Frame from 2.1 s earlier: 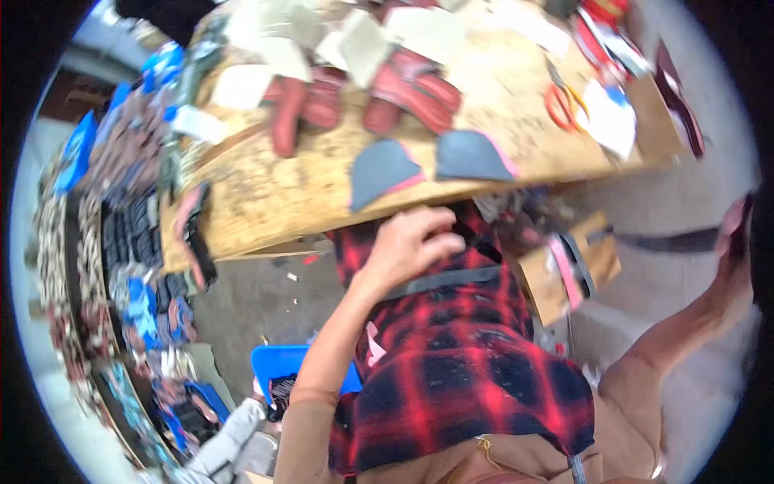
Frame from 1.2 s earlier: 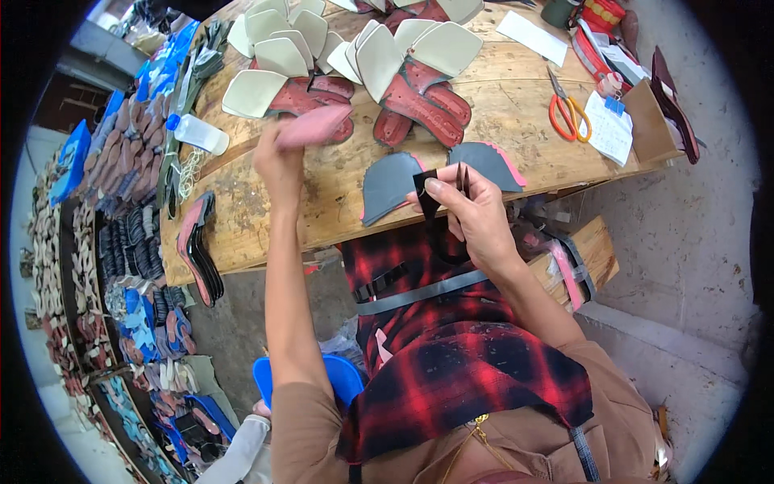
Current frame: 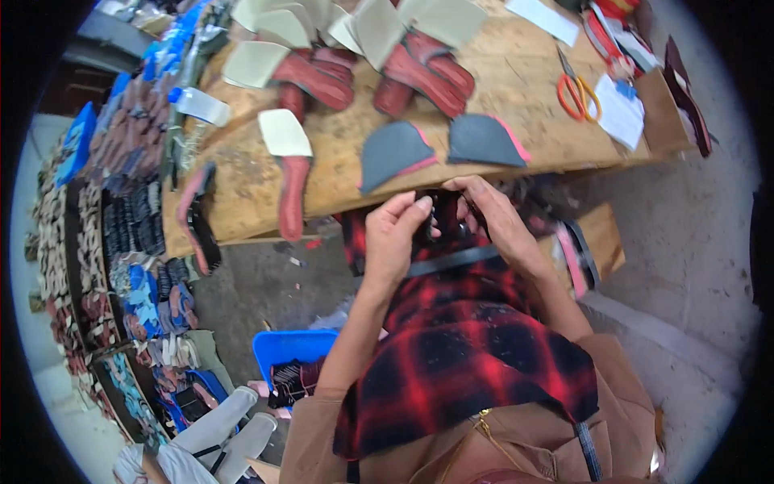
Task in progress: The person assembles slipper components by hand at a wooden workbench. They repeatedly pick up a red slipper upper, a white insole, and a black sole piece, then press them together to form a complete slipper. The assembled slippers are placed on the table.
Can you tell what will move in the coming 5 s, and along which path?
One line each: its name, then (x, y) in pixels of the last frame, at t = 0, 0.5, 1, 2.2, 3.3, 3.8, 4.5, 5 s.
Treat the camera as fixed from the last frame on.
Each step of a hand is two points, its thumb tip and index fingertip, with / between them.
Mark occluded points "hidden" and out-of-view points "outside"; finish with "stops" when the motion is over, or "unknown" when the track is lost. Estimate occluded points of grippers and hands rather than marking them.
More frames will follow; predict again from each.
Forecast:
red insole with cream toe pad: (293, 167) (293, 167) (293, 167) (421, 212) (422, 235) (471, 276) (448, 254) (442, 261)
black-gray edging strip: (440, 212) (459, 237) (466, 223) (450, 190) (446, 241) (478, 240) (453, 215) (466, 210)
small black thread snips: (474, 212) hidden hidden (478, 176) hidden (523, 219) (491, 234) (515, 195)
left hand: (424, 201)/(433, 199) (461, 237)/(466, 236) (426, 208)/(428, 183) (388, 168)/(388, 159) (431, 229)/(441, 254) (438, 322)/(446, 260) (472, 278)/(470, 234) (452, 290)/(449, 247)
right hand: (472, 184)/(452, 189) (471, 229)/(471, 228) (470, 215)/(471, 218) (450, 170)/(451, 170) (482, 233)/(470, 251) (501, 233)/(500, 235) (503, 188)/(464, 200) (490, 190)/(482, 205)

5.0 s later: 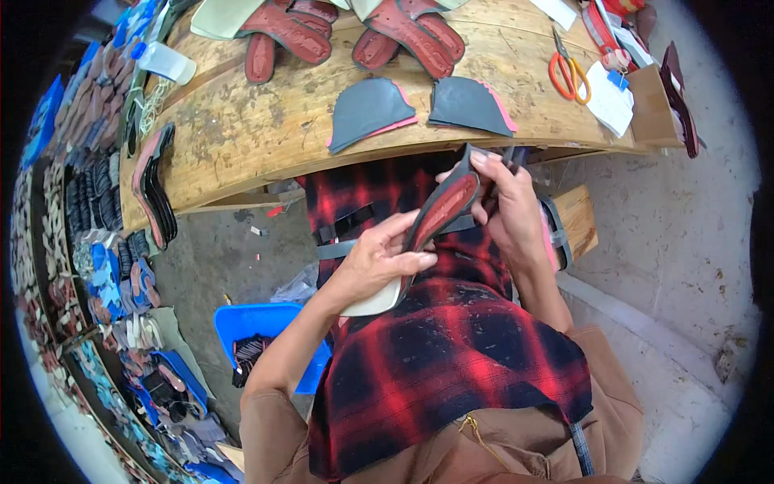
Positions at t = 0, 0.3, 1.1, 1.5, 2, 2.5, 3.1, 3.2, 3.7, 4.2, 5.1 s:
red insole with cream toe pad: (423, 230) (423, 233) (373, 177) (381, 251) (383, 125) (414, 192) (420, 154) (399, 174) (399, 216) (359, 215) (343, 253)
black-gray edging strip: (452, 175) (458, 172) (416, 85) (450, 164) (467, 122) (472, 153) (400, 189) (407, 205) (396, 248) (355, 249) (322, 206)
small black thread snips: (508, 163) (478, 149) (458, 97) (523, 114) (482, 149) (501, 173) hidden hidden hidden hidden hidden
left hand: (433, 262)/(430, 215) (425, 217)/(429, 210) (422, 225)/(378, 124) (421, 290)/(417, 195) (426, 107)/(388, 59) (392, 84)/(384, 70) (312, 164)/(330, 154) (370, 227)/(331, 182) (381, 276)/(379, 216) (371, 267)/(346, 212) (355, 327)/(316, 238)
right hand: (480, 156)/(471, 171) (496, 142)/(477, 154) (422, 74)/(383, 60) (487, 98)/(465, 105) (434, 116)/(427, 102) (457, 155)/(433, 149) (403, 224)/(392, 134) (418, 209)/(372, 156) (432, 163)/(392, 182) (354, 239)/(348, 191) (331, 203)/(338, 211)

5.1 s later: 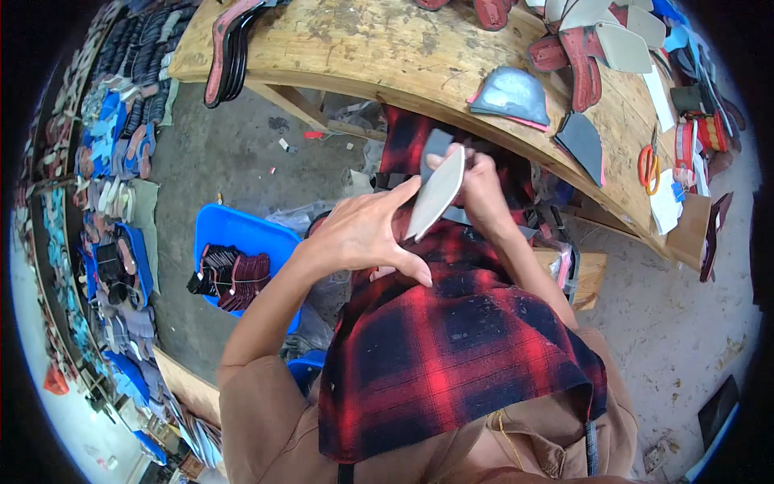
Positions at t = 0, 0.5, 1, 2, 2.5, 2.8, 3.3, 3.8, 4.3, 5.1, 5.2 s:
red insole with cream toe pad: (426, 206) (393, 229) (375, 247) (471, 174) (490, 214) (497, 200) (498, 152) (495, 81) (473, 64) (430, 113) (435, 121)
black-gray edging strip: (435, 151) (406, 182) (399, 199) (463, 226) (496, 241) (499, 230) (463, 183) (478, 100) (466, 66) (454, 114) (465, 119)
small black thread snips: hidden hidden hidden hidden hidden hidden hidden (536, 112) (525, 110) (510, 108) (511, 111)
left hand: (423, 285)/(409, 178) (381, 296)/(392, 199) (355, 317)/(387, 227) (481, 216)/(446, 123) (462, 239)/(442, 246) (481, 175)/(475, 177) (504, 94)/(506, 107) (478, 23)/(479, 35) (494, 67)/(497, 73) (395, 120)/(442, 148) (412, 140)/(447, 154)
right hand: (438, 153)/(438, 164) (424, 190)/(412, 205) (403, 216)/(396, 222) (475, 163)/(473, 133) (519, 166)/(503, 157) (537, 146)/(507, 131) (537, 117)/(521, 107) (513, 96)/(503, 118) (493, 165)/(501, 156) (512, 119)/(514, 95) (510, 122)/(510, 97)

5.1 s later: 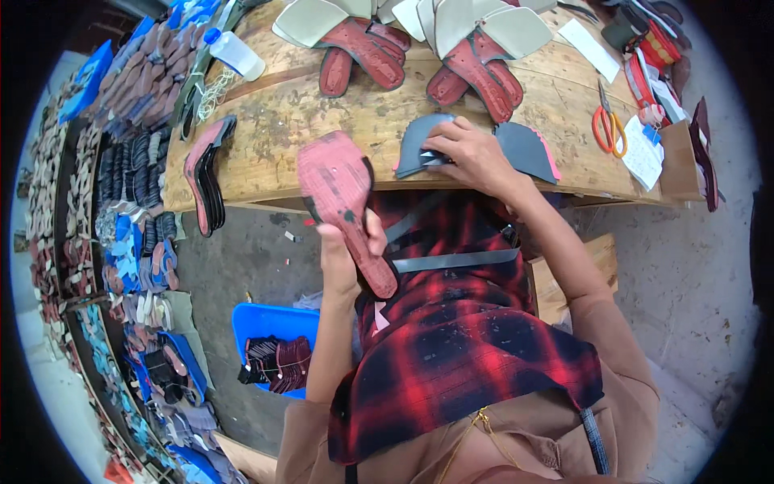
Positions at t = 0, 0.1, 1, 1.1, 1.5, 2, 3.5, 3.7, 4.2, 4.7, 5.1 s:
red insole with cream toe pad: (347, 208) (354, 213) (410, 189) (411, 189) (401, 203) (439, 215) (430, 244) (431, 249) (437, 244) (435, 236) (382, 196)
small black thread snips: (432, 157) (436, 158) (501, 160) (507, 150) (510, 170) (501, 188) (483, 206) (481, 214) (491, 212) (492, 194) (476, 185)
dark gray scalloped toe cover: (423, 143) (423, 144) (440, 160) (442, 159) (473, 175) (456, 164) (435, 198) (433, 204) (441, 200) (438, 190) (392, 167)
left hand: (315, 232)/(375, 227) (330, 244)/(382, 229) (429, 195)/(438, 183) (429, 196)/(439, 185) (396, 229)/(412, 208) (436, 240)/(441, 229) (392, 224)/(417, 219) (396, 230)/(419, 231) (415, 257)/(412, 242) (413, 242)/(407, 235) (408, 228)/(392, 206)
right hand: (438, 166)/(430, 144) (440, 167)/(430, 145) (491, 157)/(491, 145) (508, 146)/(508, 135) (492, 165)/(484, 170) (490, 178)/(472, 184) (456, 213)/(453, 220) (454, 222)/(453, 229) (470, 212)/(461, 225) (461, 203)/(451, 181) (493, 139)/(456, 148)

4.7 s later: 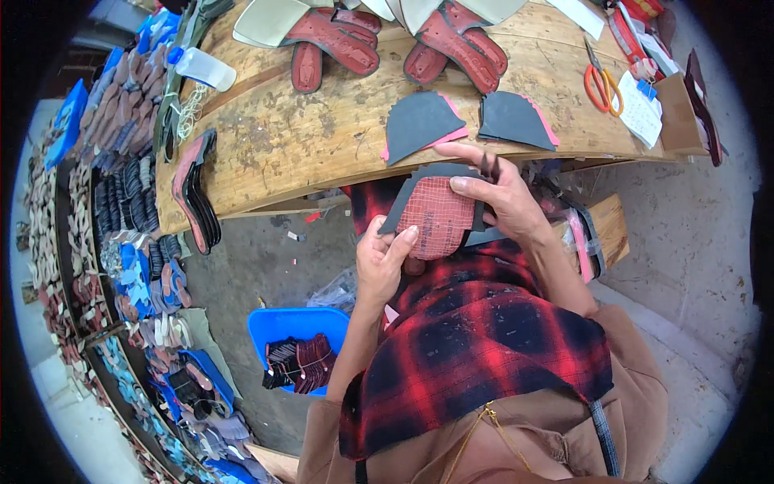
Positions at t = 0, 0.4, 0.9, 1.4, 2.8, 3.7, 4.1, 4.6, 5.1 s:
red insole with cream toe pad: (434, 220) (375, 186) (392, 228) (187, 187) (177, 183) stops
small black thread snips: (489, 169) (469, 163) (468, 196) (467, 218) (458, 212) hidden hidden (479, 149) (493, 167)
dark gray scalloped toe cover: (429, 173) (379, 155) (379, 145) (199, 162) hidden hidden hidden hidden hidden
black-gray edging strip: hidden hidden (374, 238) (374, 238) (406, 216) (503, 187) (483, 184) (443, 167) (459, 177)
red insole with cream toe pad: (312, 28) (312, 28) (312, 28) (312, 28) hidden (301, 30) (289, 38) (412, 193) (432, 202)
left hand: (412, 230)/(405, 223) (405, 216)/(386, 195) (402, 252)/(438, 219) (203, 196)/(181, 190) (427, 247)/(448, 237) (267, 22)/(242, 38) (253, 43)/(248, 40) (354, 150)/(359, 143) (385, 159)/(375, 146)
right hand: (456, 183)/(443, 161) (481, 112)/(442, 126) (423, 77)/(410, 54) (458, 208)/(453, 237) (432, 223)/(432, 227) (487, 195)/(511, 208) (485, 189)/(480, 178) (451, 155)/(448, 154) (466, 163)/(462, 169)

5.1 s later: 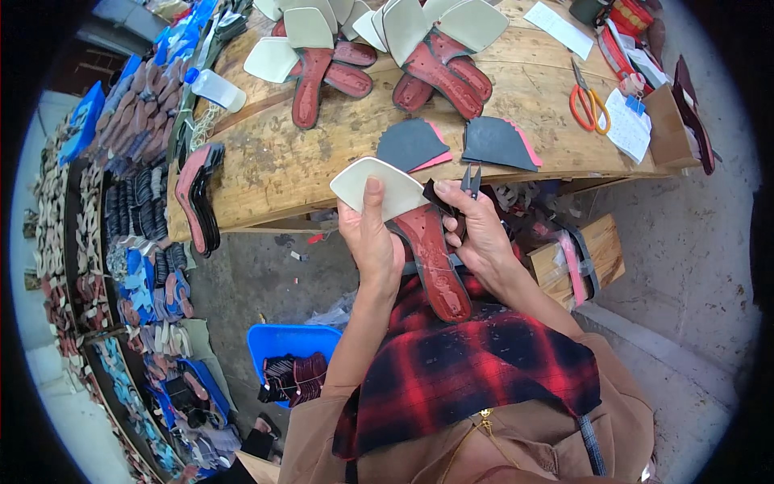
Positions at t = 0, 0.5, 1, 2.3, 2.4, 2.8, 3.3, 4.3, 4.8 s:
small black thread snips: (469, 188) (473, 193) (503, 131) (525, 219) (524, 226) (513, 211) (517, 201) (517, 184) (521, 169)
black-gray edging strip: (437, 197) (443, 206) (482, 126) (474, 246) (466, 246) (466, 221) (468, 234) (483, 190) (476, 214)
red insole with cream toe pad: (415, 221) (419, 226) (465, 165) (472, 281) (466, 275) (457, 263) (449, 270) (442, 246) (440, 290)
left hand: (369, 181)/(363, 169) (383, 184)/(371, 172) (424, 160)/(390, 109) (438, 337)/(438, 278) (435, 324)/(429, 270) (481, 291)/(476, 248) (458, 311)/(462, 259) (452, 275)/(439, 217) (470, 333)/(482, 237)
right hand: (443, 184)/(441, 190) (445, 193)/(445, 200) (477, 132)/(486, 145) (489, 229)/(490, 233) (494, 220)/(488, 232) (497, 210)/(476, 218) (489, 199)/(480, 210) (494, 172)/(470, 170) (488, 160)/(475, 168)

